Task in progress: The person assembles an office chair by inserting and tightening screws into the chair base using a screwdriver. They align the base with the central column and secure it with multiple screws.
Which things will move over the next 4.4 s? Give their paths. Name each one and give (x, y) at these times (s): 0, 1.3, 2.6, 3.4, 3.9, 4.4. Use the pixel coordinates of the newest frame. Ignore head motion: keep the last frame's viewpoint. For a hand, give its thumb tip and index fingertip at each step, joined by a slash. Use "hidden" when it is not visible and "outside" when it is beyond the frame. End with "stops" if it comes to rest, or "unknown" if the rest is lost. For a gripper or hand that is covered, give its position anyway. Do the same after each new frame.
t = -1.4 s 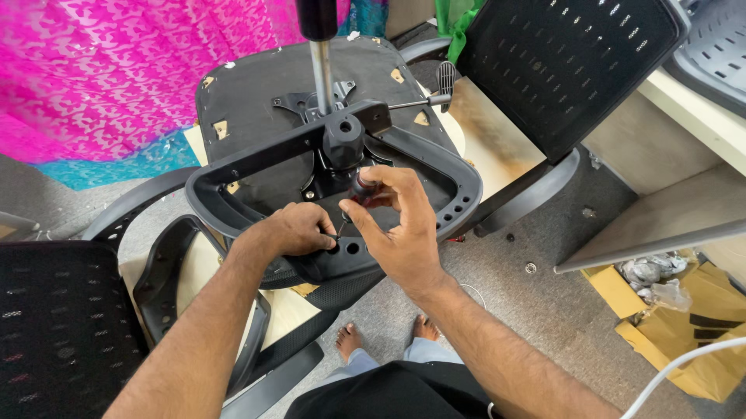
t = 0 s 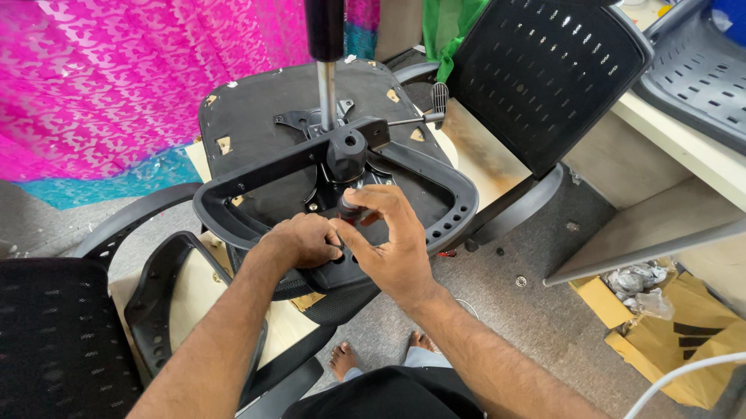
red and black screwdriver: (349, 209) (363, 215) (365, 217) (337, 229) (328, 243) (336, 221)
left hand: (337, 257)/(334, 253) (348, 261)/(341, 251) (346, 259)/(340, 249) (341, 248)/(337, 241) (346, 250)/(340, 241) (346, 236)/(339, 238)
right hand: (337, 225)/(352, 195) (367, 235)/(367, 202) (358, 230)/(363, 201) (340, 246)/(329, 223) (317, 252)/(318, 229) (328, 233)/(335, 207)

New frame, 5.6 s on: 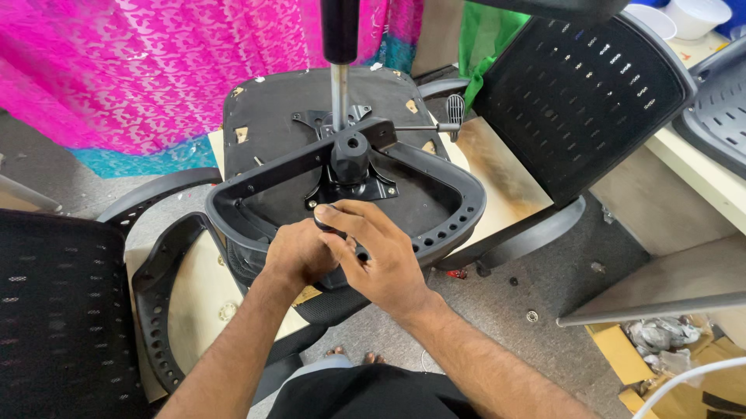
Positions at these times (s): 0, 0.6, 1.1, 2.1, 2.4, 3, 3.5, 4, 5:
right hand: (324, 238)/(321, 213) (331, 244)/(328, 217) (330, 243)/(327, 215) (322, 236)/(329, 207) (321, 231)/(323, 202) (312, 233)/(311, 208) (322, 222)/(318, 197) (332, 217)/(334, 192) (313, 229)/(313, 200)

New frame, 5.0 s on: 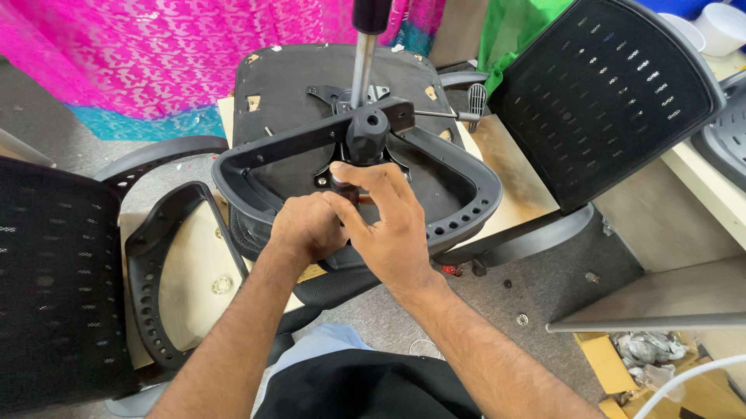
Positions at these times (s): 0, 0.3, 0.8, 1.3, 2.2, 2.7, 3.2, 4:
red and black screwdriver: (346, 190) (342, 194) (351, 193) (362, 180) (362, 178) (366, 173) (364, 182) (352, 187)
left hand: (345, 226)/(340, 222) (348, 230)/(350, 226) (354, 226)/(346, 223) (337, 228)/(349, 219) (339, 224)/(349, 221) (365, 205)/(353, 179) (365, 202)/(366, 182) (348, 214)/(335, 182)
right hand: (332, 200)/(336, 170) (339, 205)/(336, 170) (345, 205)/(348, 171) (352, 189)/(361, 154) (349, 188)/(359, 162) (356, 182)/(363, 153) (366, 195)/(362, 165) (349, 198)/(349, 167)

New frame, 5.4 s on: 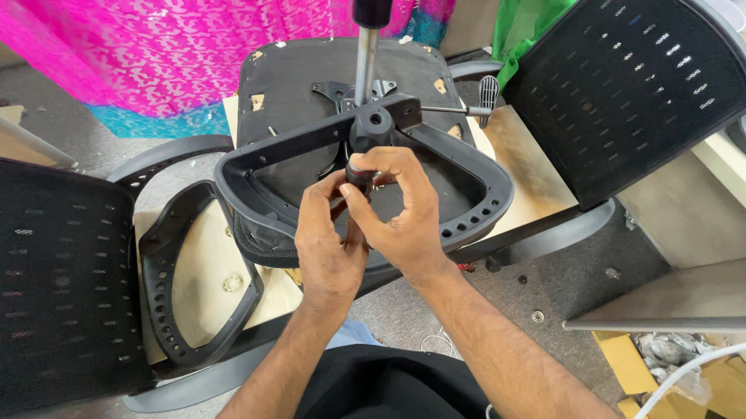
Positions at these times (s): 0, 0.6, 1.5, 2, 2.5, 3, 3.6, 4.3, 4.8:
red and black screwdriver: (359, 182) (360, 190) (358, 191) (370, 186) (373, 186) (366, 188) (362, 190) (364, 193) (378, 189)
left hand: (361, 207)/(346, 175) (369, 209)/(347, 180) (363, 205)/(343, 176) (360, 210)/(358, 170) (342, 194)/(353, 175) (362, 203)/(354, 176) (355, 207)/(353, 177) (355, 213)/(353, 185) (358, 211)/(365, 174)
right hand: (350, 191)/(360, 165) (348, 201)/(360, 175) (360, 206)/(359, 176) (370, 197)/(373, 167) (361, 197)/(374, 164) (364, 200)/(368, 168) (358, 204)/(359, 171) (365, 203)/(365, 174) (367, 203)/(381, 165)

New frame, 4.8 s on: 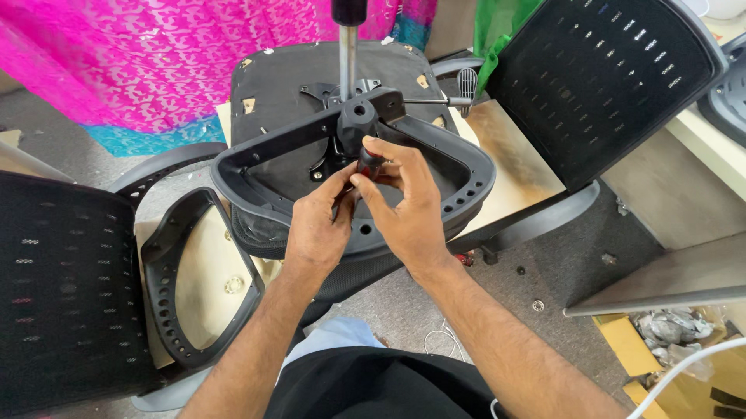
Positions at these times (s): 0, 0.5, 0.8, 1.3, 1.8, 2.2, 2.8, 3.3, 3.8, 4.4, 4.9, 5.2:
red and black screwdriver: (367, 168) (411, 161) (460, 175) (483, 215) (487, 213) (495, 197) (453, 183) (453, 179) (427, 184) (391, 180) (371, 179) (368, 177)
small dark screw: hidden (367, 176) (367, 176) (367, 176) (367, 176) (367, 176) (370, 167) (375, 158) (313, 157) (304, 170) (299, 167) (296, 167)
left hand: (351, 194)/(356, 159) (317, 209)/(310, 208) (295, 195)/(291, 191) (244, 197)/(202, 179) (253, 205)/(218, 187) (294, 179)/(289, 159) (368, 175)/(366, 173) (372, 160)/(369, 161) (310, 164)/(312, 150) (291, 170)/(297, 170) (285, 164)/(296, 166) (284, 162)/(294, 166)
right hand: (358, 182)/(369, 144) (402, 175)/(441, 126) (443, 180)/(474, 138) (451, 197)/(495, 203) (462, 196)/(479, 207) (480, 186)/(500, 184) (487, 164)/(492, 168) (485, 160)/(491, 163) (452, 161)/(442, 167) (429, 174)/(418, 177) (408, 169)/(397, 174) (403, 168)/(394, 172)

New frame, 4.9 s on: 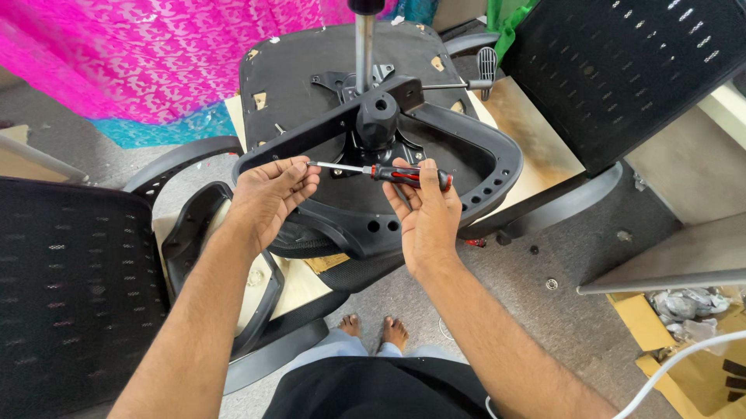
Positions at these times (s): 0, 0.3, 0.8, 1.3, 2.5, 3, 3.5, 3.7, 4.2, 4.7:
red and black screwdriver: (390, 175) (386, 172) (383, 167) (389, 166) (407, 156) (373, 143) (327, 145) (319, 146) (310, 153) (311, 153)
black plastic loop armrest with knob: (377, 142) (377, 142) (377, 142) (377, 142) (377, 142) (375, 132) (385, 123) stops
small dark screw: (312, 164) (309, 164) (310, 159) (318, 148) (329, 136) (312, 178) (286, 186) stops
left hand: (298, 162)/(309, 163) (297, 159)/(307, 162) (299, 157)/(308, 158) (310, 145)/(318, 148) (331, 167)/(328, 157) (280, 183)/(278, 170) (303, 198)/(293, 173) (304, 197)/(295, 181) (305, 195)/(294, 178) (298, 194)/(289, 169)
right hand: (430, 162)/(417, 168) (424, 161)/(413, 165) (409, 160)/(418, 160) (416, 160)/(416, 166) (438, 161)/(459, 152) (374, 149)/(413, 104) (320, 163)/(337, 111) (312, 162)/(327, 113) (303, 171)/(309, 124) (299, 172)/(312, 122)

